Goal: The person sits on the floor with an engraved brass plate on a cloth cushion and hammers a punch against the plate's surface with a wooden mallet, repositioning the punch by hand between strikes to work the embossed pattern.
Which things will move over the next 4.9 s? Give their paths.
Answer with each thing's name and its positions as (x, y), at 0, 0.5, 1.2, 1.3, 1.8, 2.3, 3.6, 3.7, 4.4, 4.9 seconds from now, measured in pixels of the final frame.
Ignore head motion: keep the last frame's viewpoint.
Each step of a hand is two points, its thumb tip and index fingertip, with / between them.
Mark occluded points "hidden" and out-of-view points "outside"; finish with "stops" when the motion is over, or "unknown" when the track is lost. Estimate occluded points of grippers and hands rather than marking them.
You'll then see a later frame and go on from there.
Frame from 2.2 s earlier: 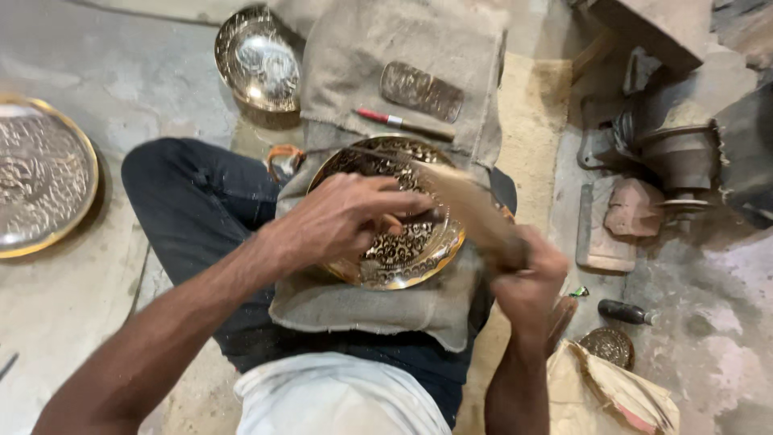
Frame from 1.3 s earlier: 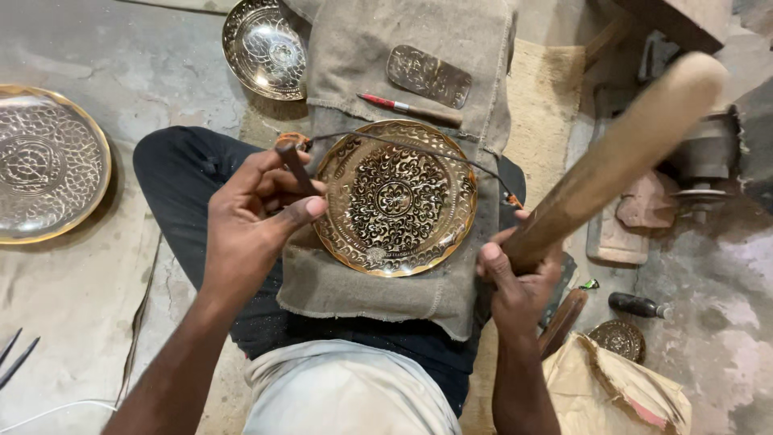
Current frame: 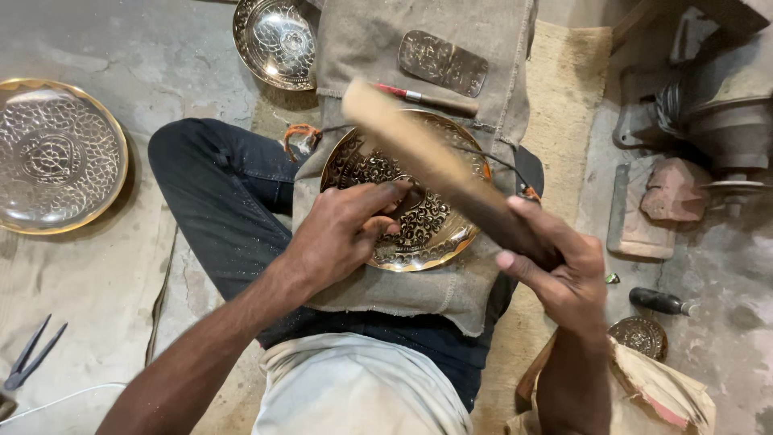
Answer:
wooden mallet stick: (449, 175) (496, 127) (490, 132) (445, 178) (489, 95) (452, 131) (453, 152) (452, 166) (455, 176) (472, 146)
metal punch: (403, 197) (410, 199) (416, 198) (401, 197) (390, 204) (411, 205) (411, 203) (412, 205) (412, 209) (417, 208)
left hand: (396, 223)/(412, 186) (399, 224)/(413, 187) (401, 223)/(418, 186) (395, 221)/(412, 192) (391, 227)/(392, 185) (404, 224)/(418, 190) (399, 224)/(411, 186) (400, 225)/(413, 185) (386, 227)/(416, 190) (384, 229)/(416, 197)
right hand: (498, 262)/(515, 210) (516, 245)/(554, 183) (508, 253)/(534, 198) (489, 259)/(499, 210) (477, 202)/(508, 175) (497, 233)/(527, 173) (524, 238)/(538, 181) (522, 256)/(524, 204) (522, 255)/(531, 207) (532, 253)/(542, 194)

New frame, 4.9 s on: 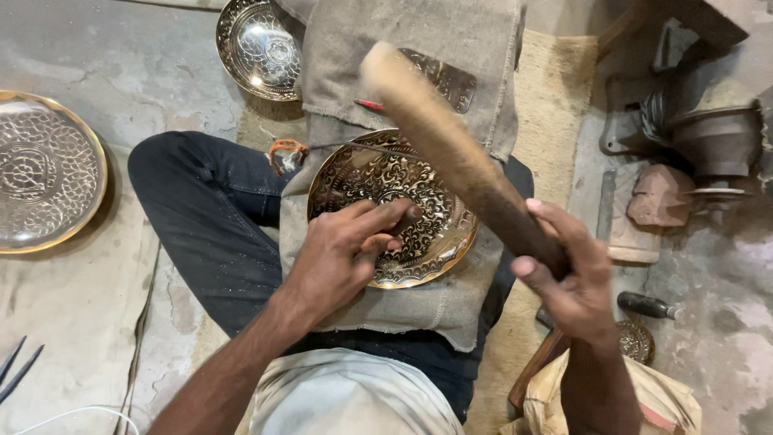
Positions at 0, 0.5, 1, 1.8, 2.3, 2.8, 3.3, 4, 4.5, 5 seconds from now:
wooden mallet stick: (461, 157) (448, 148) (444, 182) (438, 204) (440, 186) (430, 170) (433, 213) (413, 197) (428, 199) (436, 173)
metal punch: (407, 219) (394, 210) (399, 209) (392, 222) (397, 227) (399, 225) (388, 235) (384, 227) (388, 225) (394, 216)
left hand: (374, 240)/(406, 208) (383, 229)/(398, 196) (378, 231)/(406, 196) (384, 231)/(397, 214) (393, 249)/(399, 208) (383, 248)/(396, 211) (381, 243)/(397, 221) (369, 237)/(393, 212) (373, 237)/(395, 214) (376, 243)/(390, 205)
right hand: (522, 264)/(532, 205) (507, 249)/(532, 191) (507, 252)/(514, 201) (503, 274)/(512, 219) (501, 274)/(524, 212) (505, 263)/(508, 212) (502, 278)/(509, 221) (489, 265)/(483, 211) (490, 267)/(489, 209) (508, 261)/(516, 204)

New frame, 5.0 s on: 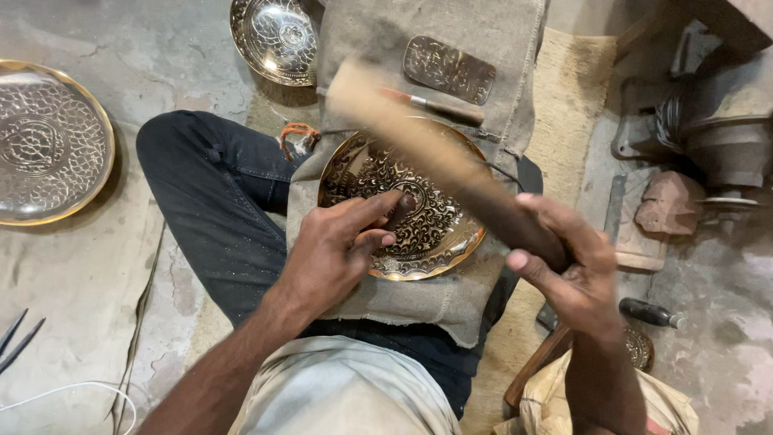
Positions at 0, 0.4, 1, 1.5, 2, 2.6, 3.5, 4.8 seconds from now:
wooden mallet stick: (447, 167) (447, 176) (458, 164) (430, 182) (434, 171) (440, 170) (435, 169) (445, 162)
right hand: (515, 260)/(526, 203) (511, 267)/(523, 209) (505, 255)/(528, 200) (484, 256)/(491, 196) (500, 257)/(509, 208) (500, 266)/(510, 204) (495, 254)/(509, 205) (495, 261)/(516, 210)

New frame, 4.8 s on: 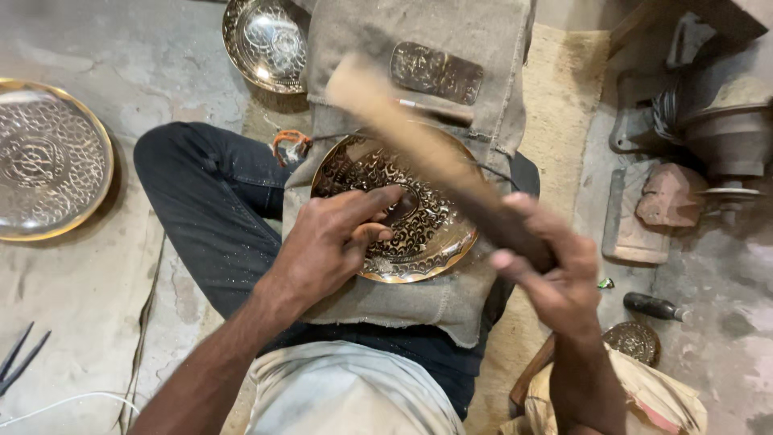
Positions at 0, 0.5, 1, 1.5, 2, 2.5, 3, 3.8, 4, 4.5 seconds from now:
wooden mallet stick: (440, 163) (444, 170) (485, 154) (443, 197) (454, 193) (453, 189) (460, 134) (552, 125) (517, 130) (474, 143)
metal punch: (400, 205) (401, 211) (404, 211) (402, 216) (408, 214) (411, 214) (380, 184) (415, 208) stops
left hand: (368, 229)/(400, 189) (371, 228)/(405, 187) (385, 230)/(408, 193) (388, 233)/(410, 201) (393, 233)/(414, 195) (397, 232)/(421, 200) (373, 209)/(387, 163) (389, 228)/(412, 196) stops
right hand: (493, 260)/(511, 208) (493, 270)/(514, 210) (503, 272)/(532, 207) (484, 281)/(493, 227) (489, 278)/(502, 228) (490, 276)/(501, 227) (466, 239)/(499, 208) (525, 238)/(565, 182) (533, 236)/(574, 179) (518, 247)/(547, 193)

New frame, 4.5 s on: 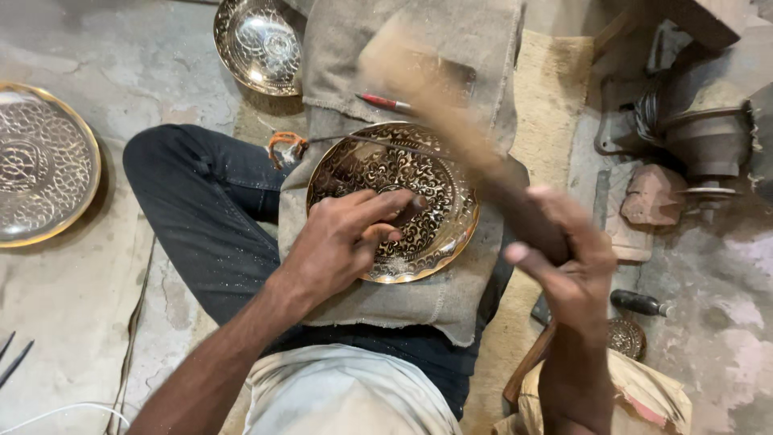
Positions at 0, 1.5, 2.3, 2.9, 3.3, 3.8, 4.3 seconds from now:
wooden mallet stick: (466, 145) (470, 169) (475, 171) (424, 186) (489, 131) (446, 195) (508, 141)
metal punch: (411, 209) (414, 214) (401, 212) (394, 214) (404, 208) (402, 216) (408, 214)
left hand: (387, 230)/(410, 195) (390, 233)/(414, 200) (387, 233)/(404, 200) (382, 227)/(398, 207) (366, 233)/(401, 196) (379, 229)/(407, 198) (388, 238)/(406, 201)
right hand: (511, 246)/(538, 193) (508, 266)/(534, 217) (503, 269)/(534, 210) (487, 266)/(491, 210) (518, 252)/(542, 195) (492, 275)/(501, 222) (523, 260)/(554, 206)

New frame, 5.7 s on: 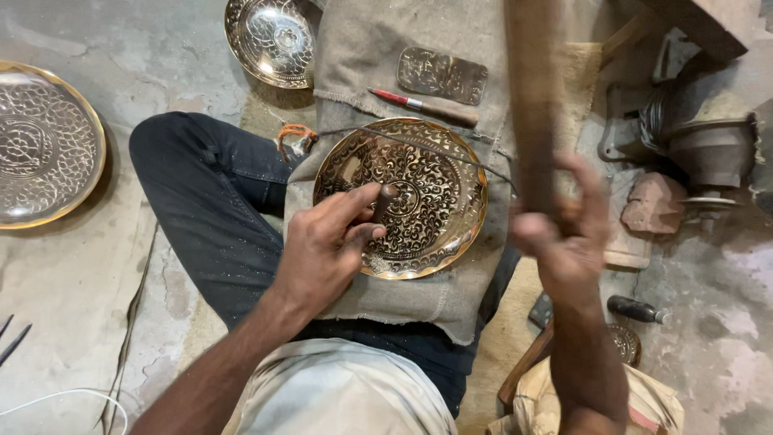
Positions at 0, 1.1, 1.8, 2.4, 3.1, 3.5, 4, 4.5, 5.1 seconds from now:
wooden mallet stick: (533, 103) (425, 186) (424, 203) (436, 140) (412, 168) (476, 98) (497, 99) (451, 121) (424, 197)
metal punch: (383, 202) (385, 212) (383, 221) (382, 196) (385, 203) (391, 194) (394, 194) (397, 196) (390, 212)
left hand: (374, 224)/(382, 186) (375, 223)/(389, 197) (359, 231)/(393, 214) (374, 217)/(391, 176) (381, 209)/(394, 195) (378, 218)/(395, 180) (375, 217)/(397, 177) (375, 216)/(401, 176) (373, 221)/(406, 196)
right hand: (535, 217)/(562, 161) (492, 262)/(491, 204) (498, 283)/(497, 226) (501, 240)/(531, 181) (493, 234)/(484, 184) (538, 223)/(563, 150) (544, 210)/(570, 144) (522, 228)/(544, 163) (494, 273)/(504, 213)

